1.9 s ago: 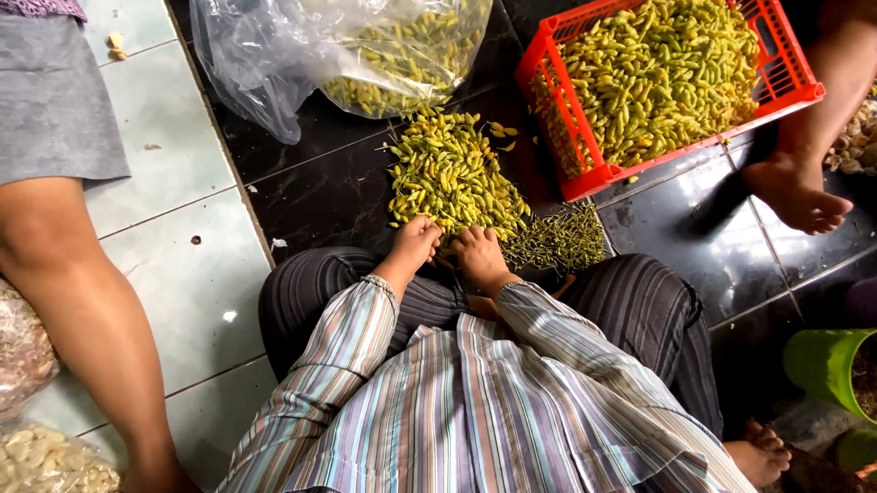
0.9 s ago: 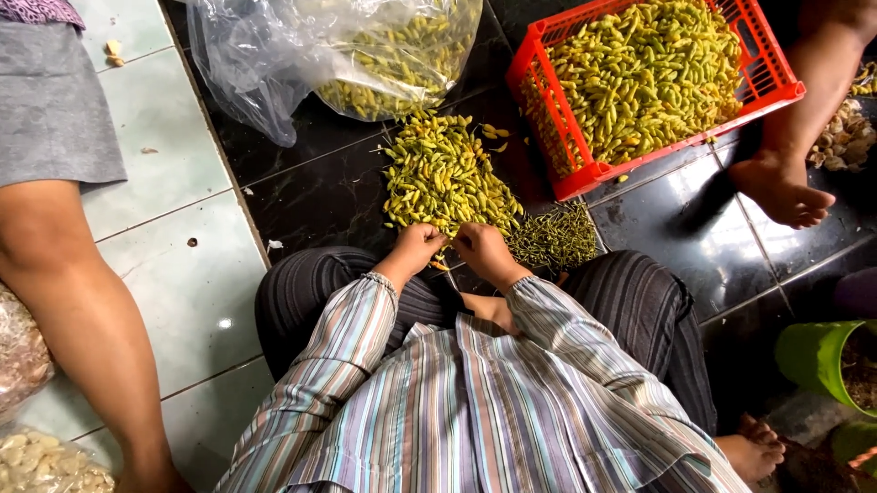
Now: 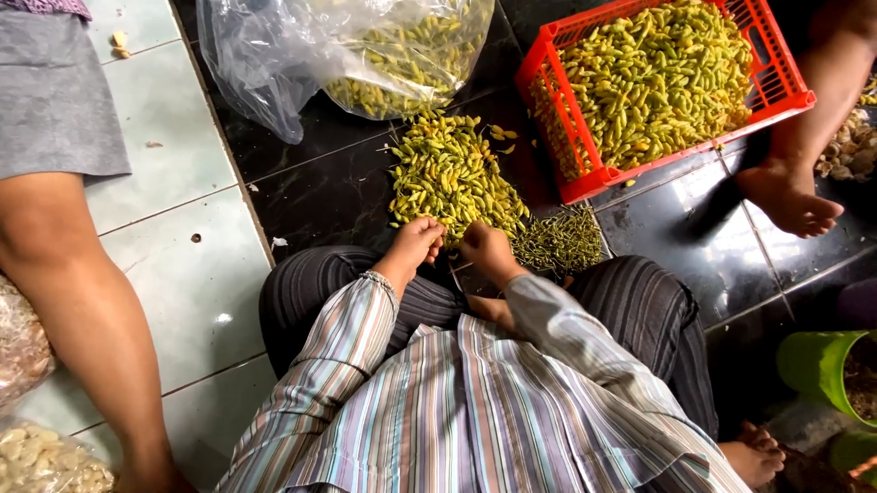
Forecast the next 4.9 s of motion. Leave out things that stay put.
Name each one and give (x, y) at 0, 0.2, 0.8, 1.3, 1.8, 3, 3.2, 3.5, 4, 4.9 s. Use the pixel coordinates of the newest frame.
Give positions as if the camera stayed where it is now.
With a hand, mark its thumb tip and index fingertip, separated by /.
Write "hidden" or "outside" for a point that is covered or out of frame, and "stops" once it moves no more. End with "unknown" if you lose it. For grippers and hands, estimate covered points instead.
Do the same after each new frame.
left hand: (441, 227)/(444, 231) (456, 242)/(451, 234) (454, 240)/(452, 250) (459, 244)/(457, 250) (446, 229)/(451, 235) (452, 238)/(450, 238) (451, 241)/(448, 245) (453, 246)/(452, 249) (444, 227)/(449, 235) (455, 233)/(450, 234)
right hand: (462, 247)/(466, 240) (461, 237)/(466, 240) (461, 226)/(467, 237) (470, 222)/(477, 232) (476, 227)/(476, 226) (461, 244)/(463, 239) (462, 239)/(466, 241) (472, 240)/(478, 240) (458, 243)/(463, 235) (463, 232)/(464, 232)

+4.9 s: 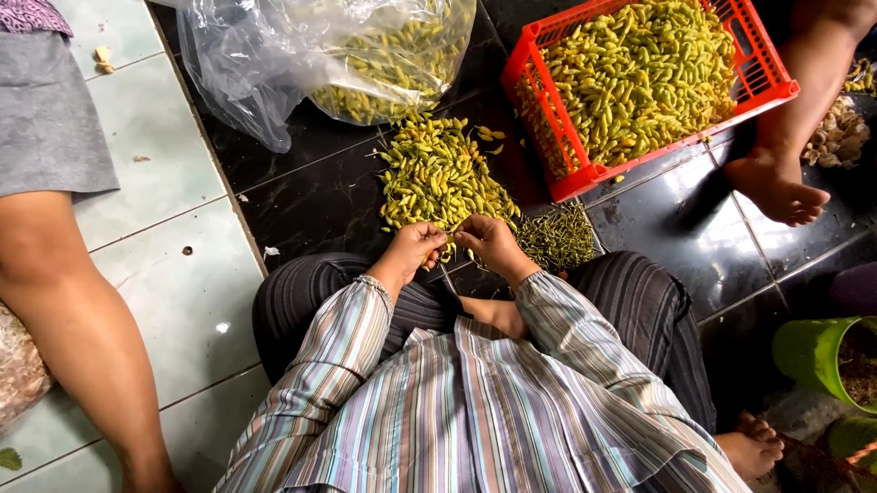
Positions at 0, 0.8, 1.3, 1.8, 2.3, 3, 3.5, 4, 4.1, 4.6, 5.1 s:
left hand: (448, 235)/(443, 237) (437, 226)/(443, 227) (448, 234)/(446, 234) (452, 240)/(448, 242) (441, 235)/(442, 234) (457, 252)/(452, 249) (443, 229)/(442, 239) (442, 232)/(442, 240) (442, 233)/(442, 240) (453, 240)/(454, 237) (449, 232)/(447, 238)
right hand: (456, 234)/(457, 234) (478, 246)/(480, 244) (471, 236)/(471, 226) (460, 242)/(463, 237) (470, 257)/(469, 253) (454, 236)/(460, 241) (492, 238)/(493, 236) (483, 236)/(486, 230) (484, 235)/(490, 228) (476, 231)/(476, 233) (468, 228)/(467, 230)

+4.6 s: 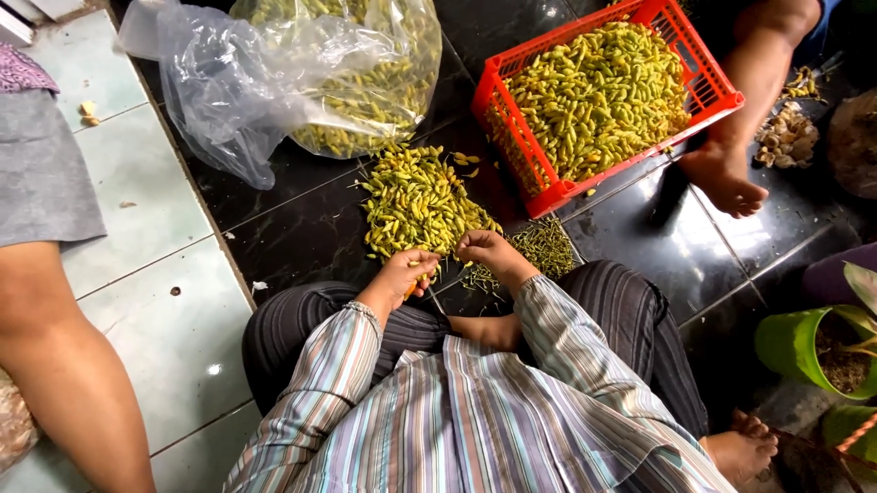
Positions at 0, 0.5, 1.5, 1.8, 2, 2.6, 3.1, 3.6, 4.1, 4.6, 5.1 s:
handful of small yellow-green chilies: (421, 279) (423, 274) (414, 267) (412, 264) (410, 271) (416, 265) (419, 266) (415, 264) stops
left hand: (437, 261)/(438, 259) (433, 254)/(431, 260) (392, 242)/(395, 239) (417, 245)/(416, 246) (422, 251)/(419, 249) (430, 251)/(430, 249) (428, 251)/(425, 254) (420, 246)/(420, 246) (428, 250)/(430, 248) (433, 254)/(430, 251) (420, 246)/(418, 245)
right hand: (458, 251)/(458, 253) (450, 249)/(450, 251) (455, 247)/(456, 244) (493, 230)/(500, 232) (482, 232)/(487, 226) (448, 248)/(449, 247) (433, 248)/(443, 252) (485, 246)/(488, 239) (469, 237)/(475, 233) (440, 258)/(441, 254) (490, 246)/(491, 243)

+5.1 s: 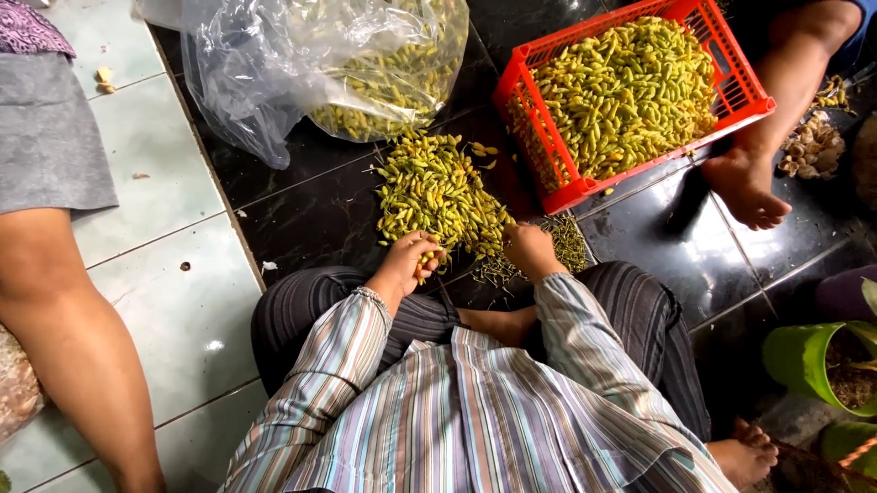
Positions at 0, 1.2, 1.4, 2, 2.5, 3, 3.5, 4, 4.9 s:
left hand: (437, 243)/(435, 241) (446, 247)/(441, 248) (445, 244)/(440, 247) (433, 246)/(431, 244) (586, 15)/(565, 49) (360, 197)/(362, 199) (373, 216)/(375, 216) (388, 228)/(384, 227) (455, 292)/(453, 289)
right hand: (505, 245)/(506, 242) (453, 252)/(454, 245) (453, 249)/(454, 244) (498, 260)/(508, 245) (498, 249)/(507, 238) (434, 256)/(425, 247) (456, 250)/(450, 245) (480, 228)/(476, 217) (458, 286)/(461, 283)

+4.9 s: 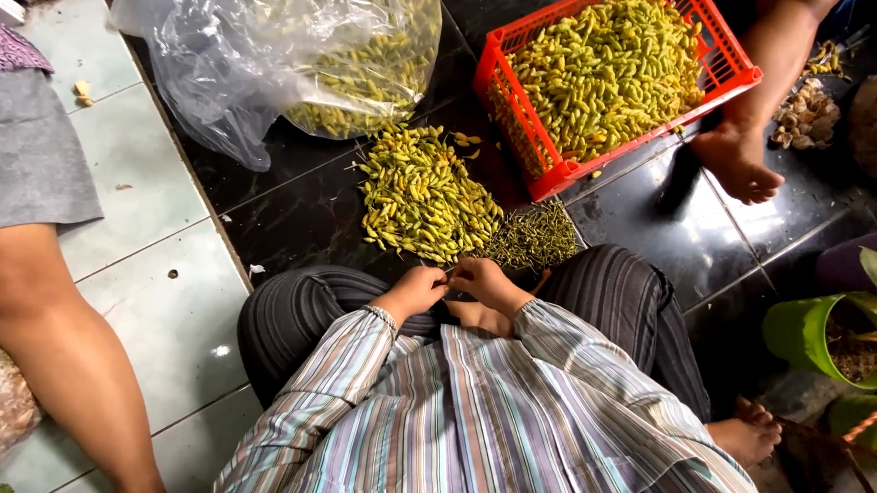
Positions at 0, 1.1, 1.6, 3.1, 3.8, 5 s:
left hand: (448, 289)/(446, 286) (443, 270)/(443, 278) (436, 256)/(437, 267) (441, 265)/(440, 261) (441, 267)/(440, 269) (432, 252)/(438, 257)
right hand: (450, 283)/(452, 280) (477, 238)/(482, 235) (490, 235)/(491, 236) (448, 266)/(452, 264) (449, 267)/(454, 267) (487, 238)/(492, 237)

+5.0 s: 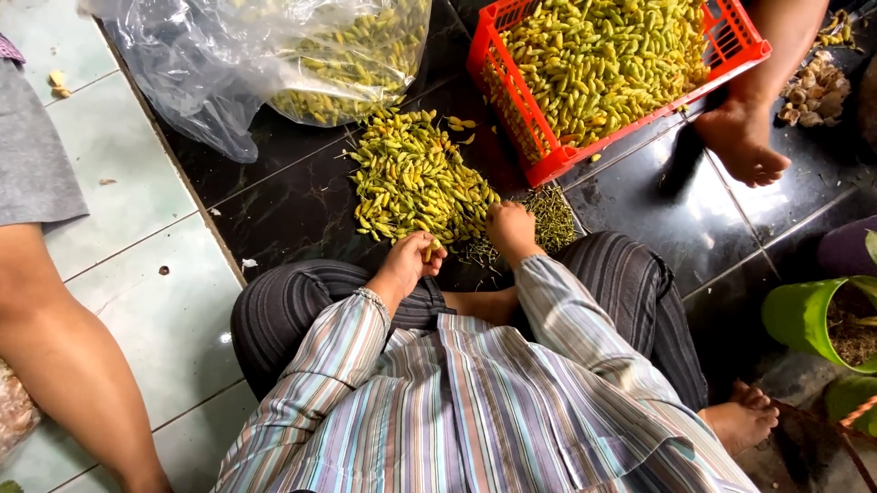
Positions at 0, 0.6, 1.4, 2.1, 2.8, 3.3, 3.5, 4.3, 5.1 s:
right hand: (486, 219)/(491, 219) (480, 225)/(488, 219) (466, 229)/(471, 219) (447, 239)/(447, 236) (481, 222)/(478, 214) (464, 212)/(465, 209) (459, 212)/(457, 210) (440, 231)/(446, 240) (462, 224)/(461, 216)

